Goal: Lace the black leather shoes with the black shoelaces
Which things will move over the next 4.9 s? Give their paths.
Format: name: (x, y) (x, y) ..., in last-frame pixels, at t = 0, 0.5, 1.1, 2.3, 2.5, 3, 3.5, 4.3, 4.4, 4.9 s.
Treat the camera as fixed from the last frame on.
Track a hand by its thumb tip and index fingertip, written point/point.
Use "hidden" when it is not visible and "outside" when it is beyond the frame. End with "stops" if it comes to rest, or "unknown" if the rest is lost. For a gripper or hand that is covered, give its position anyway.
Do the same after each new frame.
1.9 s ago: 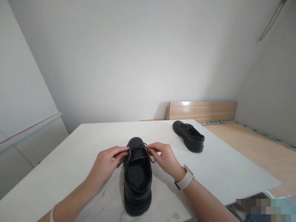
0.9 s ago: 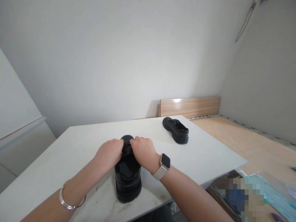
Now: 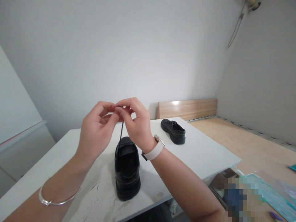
black shoelace: (122, 127) (120, 129) (126, 145) (128, 145) (128, 145) (127, 145) (128, 144) (125, 146) (121, 142) (123, 135)
left hand: (121, 111)/(117, 109) (118, 114)/(117, 113) (96, 146)/(100, 143) (117, 151)/(119, 154) (117, 151)/(119, 153) (118, 150)/(121, 152) (123, 152)/(124, 149) (122, 146)/(123, 150) (120, 135)/(121, 139) (119, 122)/(120, 123)
right hand: (119, 106)/(116, 108) (117, 120)/(117, 114) (149, 123)/(148, 125) (138, 147)/(137, 149) (137, 147)/(135, 148) (138, 147)/(134, 146) (135, 148)/(131, 145) (130, 144)/(127, 145) (127, 136)/(124, 137) (117, 124)/(118, 125)

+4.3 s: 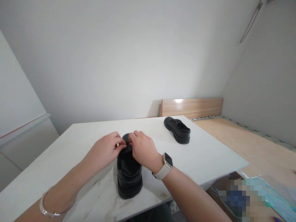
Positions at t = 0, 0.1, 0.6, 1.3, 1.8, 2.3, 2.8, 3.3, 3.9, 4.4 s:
black shoelace: (128, 144) (124, 140) (126, 133) (123, 140) (128, 142) (128, 146) stops
left hand: (125, 143)/(126, 148) (124, 132)/(124, 136) (123, 119)/(124, 119) (120, 128)/(123, 127) (114, 126)/(117, 127) (111, 145)/(112, 144) (120, 155)/(123, 156) (119, 157)/(120, 159) (119, 155)/(122, 157) (119, 153)/(123, 156)
right hand: (133, 142)/(130, 143) (130, 134)/(127, 135) (121, 120)/(121, 122) (117, 127)/(119, 125) (134, 123)/(135, 127) (146, 138)/(147, 140) (141, 149)/(139, 150) (140, 149)/(138, 151) stops

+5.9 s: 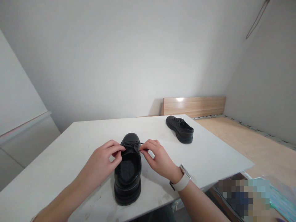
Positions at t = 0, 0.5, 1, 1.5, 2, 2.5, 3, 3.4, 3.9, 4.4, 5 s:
black shoelace: (132, 146) (132, 146) (132, 144) (130, 146) (129, 148) (126, 139) (127, 142) (135, 139) (132, 146) (128, 152) (129, 146)
left hand: (122, 151)/(126, 151) (123, 151)/(125, 152) (121, 152)/(125, 153) (120, 151)/(125, 152) (122, 150)/(125, 151) (123, 135)/(123, 135) (125, 141)/(127, 137) (130, 144)/(132, 142) (128, 148)/(129, 153) (127, 148)/(133, 148) (127, 148)/(127, 149)
right hand: (142, 152)/(140, 153) (143, 152)/(140, 154) (144, 150)/(141, 151) (139, 149)/(133, 151) (138, 152)/(134, 156) (128, 132)/(128, 134) (125, 140)/(126, 139) (137, 131)/(134, 131) (115, 146)/(107, 147) (132, 142)/(125, 145) (132, 144)/(132, 145)

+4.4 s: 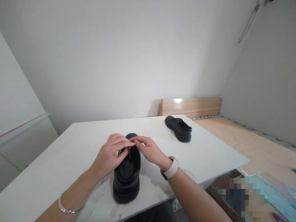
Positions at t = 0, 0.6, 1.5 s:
black shoelace: (130, 150) (131, 144) (128, 148)
left hand: (128, 146)/(135, 146) (129, 146)/(129, 147) (132, 148)/(133, 149)
right hand: (133, 140)/(127, 143) (134, 142)/(133, 143) (129, 148)/(128, 149)

